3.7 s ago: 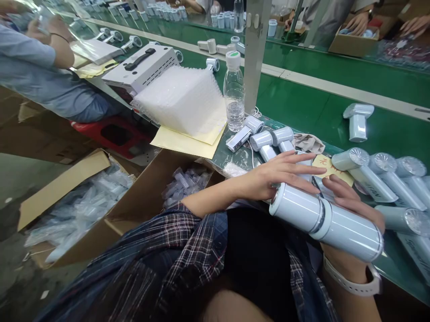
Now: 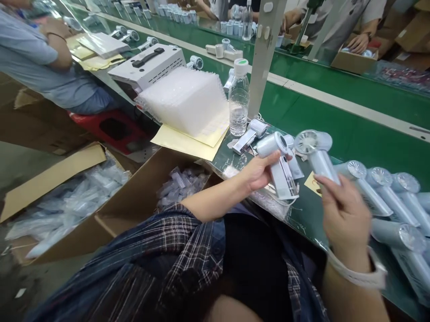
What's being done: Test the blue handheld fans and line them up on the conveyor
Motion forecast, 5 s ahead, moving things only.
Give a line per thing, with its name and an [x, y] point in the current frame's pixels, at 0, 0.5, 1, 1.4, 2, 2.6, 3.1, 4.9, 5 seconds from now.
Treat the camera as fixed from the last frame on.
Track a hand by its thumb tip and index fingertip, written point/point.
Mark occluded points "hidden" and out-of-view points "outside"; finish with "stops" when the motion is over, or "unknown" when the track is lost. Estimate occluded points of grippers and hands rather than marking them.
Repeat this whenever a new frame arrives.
light blue handheld fan: [277, 162] [272, 162] [260, 148] [259, 150] [258, 162] [263, 159] [274, 175] [272, 184] [277, 186]
light blue handheld fan: [318, 156] [295, 153] [271, 140] [266, 141] [274, 148] [277, 152] [289, 172] [277, 196] [289, 186]
white wiping cloth: [309, 153] [309, 153] [309, 153] [309, 153] [309, 153] [308, 153] [317, 184] [313, 167] [313, 167]
white charging cable: [282, 204] [278, 206] [256, 208] [255, 210] [257, 208] [257, 157] stops
left hand: [282, 152]/[283, 149] [262, 144]/[278, 162] [244, 124]/[272, 156] [237, 143]/[271, 163] [235, 160]/[272, 175] [244, 146]/[265, 171] [254, 159]/[277, 194] [257, 158]/[269, 205] [264, 183]/[274, 205]
right hand: [325, 189]/[315, 179] [289, 189]/[297, 195] [265, 196]/[265, 200] [268, 194]/[262, 205] [279, 192]/[274, 208] [317, 145]/[315, 148] [317, 173]/[314, 153] [314, 157]/[332, 140] [306, 180]/[299, 166]

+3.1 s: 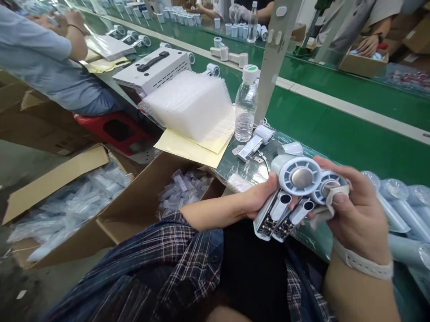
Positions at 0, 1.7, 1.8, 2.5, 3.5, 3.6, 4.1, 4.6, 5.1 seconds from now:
light blue handheld fan: [288, 190] [285, 198] [292, 201] [300, 185] [288, 178] [285, 175] [284, 176] [252, 160] [277, 175]
light blue handheld fan: [316, 199] [313, 214] [323, 202] [346, 213] [331, 204] [326, 203] [319, 200] [284, 178] [274, 166]
white wiping cloth: [334, 200] [322, 177] stops
left hand: [266, 173]/[288, 208] [268, 170]/[279, 219] [279, 201]/[285, 220] [307, 222]/[299, 193] [300, 201]/[287, 187] [297, 195]/[284, 184] [288, 201]/[281, 182] [257, 178]/[255, 166] [214, 141]/[218, 142]
right hand: [337, 190]/[331, 166] [328, 167]/[346, 149] [321, 194]/[310, 177] [324, 228]/[318, 212] [317, 216]/[308, 205] [316, 214]/[308, 202] [306, 210]/[301, 206] [274, 194]/[287, 174] [256, 204]/[261, 189]

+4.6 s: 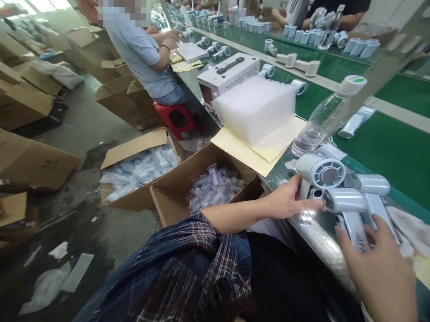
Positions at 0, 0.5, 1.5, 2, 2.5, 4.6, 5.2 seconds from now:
light blue handheld fan: [317, 181] [351, 208] [327, 220] [353, 226] [375, 246] hidden hidden
light blue handheld fan: [350, 213] [338, 194] [338, 194] [338, 194] [338, 194] [348, 213] [378, 218]
light blue handheld fan: [356, 122] [356, 122] [356, 122] [356, 122] [356, 122] [410, 146] [420, 177]
clear bubble wrap bag: hidden hidden [270, 105] [257, 105] [302, 173] hidden hidden
left hand: [331, 206]/[316, 188] [265, 147]/[269, 148] [286, 136]/[295, 128] [244, 100]/[244, 96] [319, 214]/[313, 213] [347, 212]/[332, 184] [378, 263]/[371, 228]
right hand: [334, 227]/[356, 210] [319, 234]/[321, 217] [301, 243]/[310, 226] [328, 251]/[325, 238] [351, 261]/[367, 254] [371, 163]/[381, 160] [396, 185]/[390, 182]

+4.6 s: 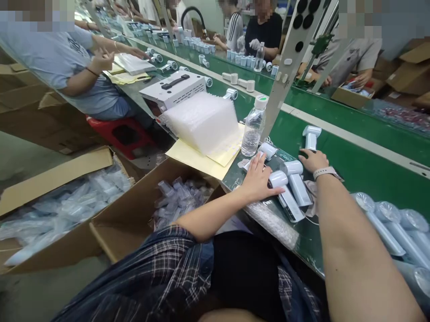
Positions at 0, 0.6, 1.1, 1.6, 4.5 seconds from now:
light blue handheld fan: [285, 192] [286, 188] [266, 178] [260, 182] hidden
light blue handheld fan: [311, 138] [317, 156] [278, 190] [279, 178] [276, 186]
white charging cable: [309, 215] [309, 215] [304, 224] [299, 232] [273, 214]
left hand: [285, 192]/[274, 173] [290, 219]/[291, 197] [264, 174]/[282, 184] [245, 175]/[270, 185] unknown
right hand: [297, 153]/[303, 150] [310, 165]/[308, 164] [297, 217]/[291, 197] [309, 214]/[313, 216] [287, 198]/[287, 209]

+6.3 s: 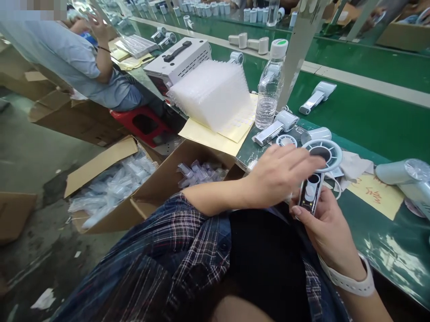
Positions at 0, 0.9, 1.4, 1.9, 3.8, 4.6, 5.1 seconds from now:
light blue handheld fan: [316, 173] [322, 179] [326, 185] [328, 183] [264, 164] [250, 165] [192, 172]
light blue handheld fan: [288, 145] [288, 145] [288, 145] [288, 145] [288, 145] [288, 145] [295, 151]
clear bubble wrap bag: hidden [217, 83] [270, 141] [270, 142] [219, 125] [254, 172] [192, 170]
left hand: [311, 169]/[310, 164] [220, 97]/[206, 102] [281, 174]/[278, 172] [286, 183]/[284, 180] [250, 163]/[270, 136] [223, 139]/[220, 114] [272, 150]/[274, 128]
right hand: [293, 203]/[304, 187] [299, 214]/[302, 200] [300, 221]/[307, 201] [307, 219]/[305, 199] [249, 185]/[252, 177] [274, 179]/[262, 181] unknown

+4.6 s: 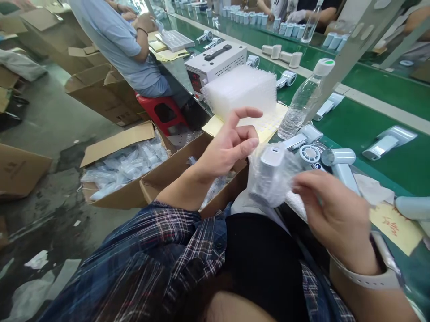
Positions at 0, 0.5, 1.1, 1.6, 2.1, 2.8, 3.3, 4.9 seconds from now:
light blue handheld fan: [270, 170] [213, 166] hidden hidden hidden hidden hidden hidden
light blue handheld fan: [312, 159] [320, 165] [303, 144] [338, 145] [337, 151] [330, 156] [332, 157] [360, 197]
light blue handheld fan: [390, 141] [390, 141] outside [382, 134] [383, 147] [377, 151] [378, 160] [366, 218]
white wiping cloth: [373, 191] [373, 191] [373, 191] [373, 191] [373, 191] [373, 191] [373, 191] [390, 206]
white charging cable: [350, 210] [350, 210] [311, 206] [308, 212] [297, 217] [307, 215] [322, 228] [324, 164]
clear bubble wrap bag: [272, 177] [213, 164] hidden hidden hidden hidden hidden hidden
left hand: [265, 140]/[259, 117] [293, 160]/[299, 139] [299, 148]/[291, 132] [328, 138]/[341, 155] [317, 149]/[334, 168] [290, 138]/[327, 175] [305, 136]/[336, 167] [343, 180]/[340, 220]

